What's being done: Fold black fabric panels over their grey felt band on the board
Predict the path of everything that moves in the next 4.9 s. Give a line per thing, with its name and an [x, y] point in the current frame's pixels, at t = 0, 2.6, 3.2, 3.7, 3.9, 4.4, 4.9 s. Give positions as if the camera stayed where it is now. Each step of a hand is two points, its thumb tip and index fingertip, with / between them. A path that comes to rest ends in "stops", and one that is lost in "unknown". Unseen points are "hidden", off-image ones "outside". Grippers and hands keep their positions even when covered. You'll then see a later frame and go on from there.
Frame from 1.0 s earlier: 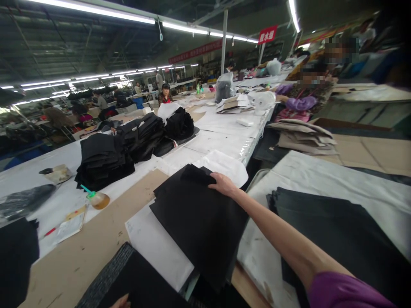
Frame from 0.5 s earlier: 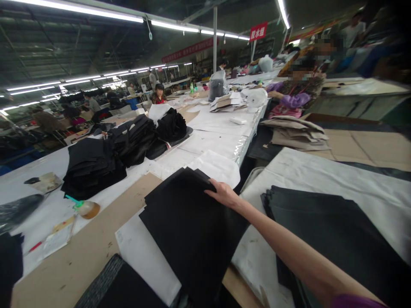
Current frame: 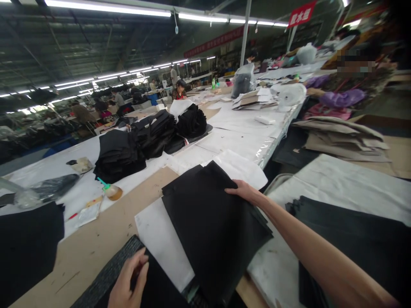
bunch of black fabric panels: [215, 224] [220, 217] [243, 213] [208, 219] [208, 216] stops
left hand: [147, 266]/[145, 252] [186, 208]/[176, 196] [209, 235]/[210, 229] [172, 203]/[164, 197] [164, 217]/[154, 205] outside/[111, 302] outside
right hand: [225, 190]/[225, 188] [243, 194]/[241, 189] [255, 196]/[253, 191] [213, 184]/[214, 177] [209, 187]/[210, 171] [187, 229]/[179, 216] [137, 284]/[130, 258]

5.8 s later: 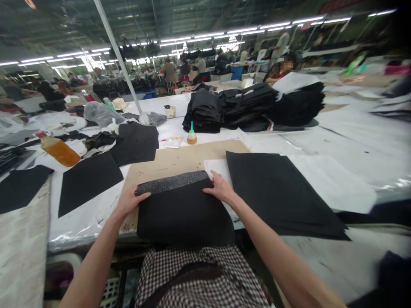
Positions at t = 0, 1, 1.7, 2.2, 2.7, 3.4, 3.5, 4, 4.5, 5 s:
black fabric panel: [183, 216] [188, 234] [187, 229] [185, 232] [188, 226] [191, 224] [191, 224] [189, 224] [190, 228] [182, 227]
black panel stack with grey felt band: [175, 190] [173, 201] stops
left hand: [149, 192]/[148, 188] [194, 208]/[195, 204] [197, 212]/[198, 213] [173, 216]/[171, 202] [181, 208]/[180, 194] [196, 203]/[199, 200] [196, 204]/[201, 201] [195, 205]/[203, 202] [184, 208]/[189, 204] [174, 213]/[183, 207]
right hand: [204, 189]/[211, 171] [202, 211]/[199, 197] [204, 206]/[200, 194] [200, 208]/[204, 205] [201, 208]/[202, 205] [212, 197]/[208, 199] [212, 198]/[209, 200] [219, 200]/[213, 201] [204, 210]/[195, 201] [195, 211]/[187, 204]

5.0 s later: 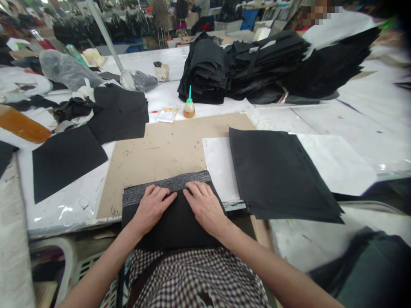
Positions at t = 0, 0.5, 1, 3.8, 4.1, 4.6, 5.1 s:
black fabric panel: [177, 221] [173, 221] [173, 222] hidden [283, 179] [288, 180] [288, 180]
black panel stack with grey felt band: [168, 187] [168, 187] [168, 187] [168, 187] [192, 224] [189, 222] [179, 218]
left hand: [168, 200]/[177, 194] [144, 206]/[154, 200] [139, 207]/[148, 200] [158, 206]/[160, 197] [171, 194]/[172, 187] [159, 232]/[165, 220] [137, 211]/[133, 214]
right hand: [191, 199]/[183, 191] [184, 203]/[169, 194] [160, 209]/[152, 199] unknown

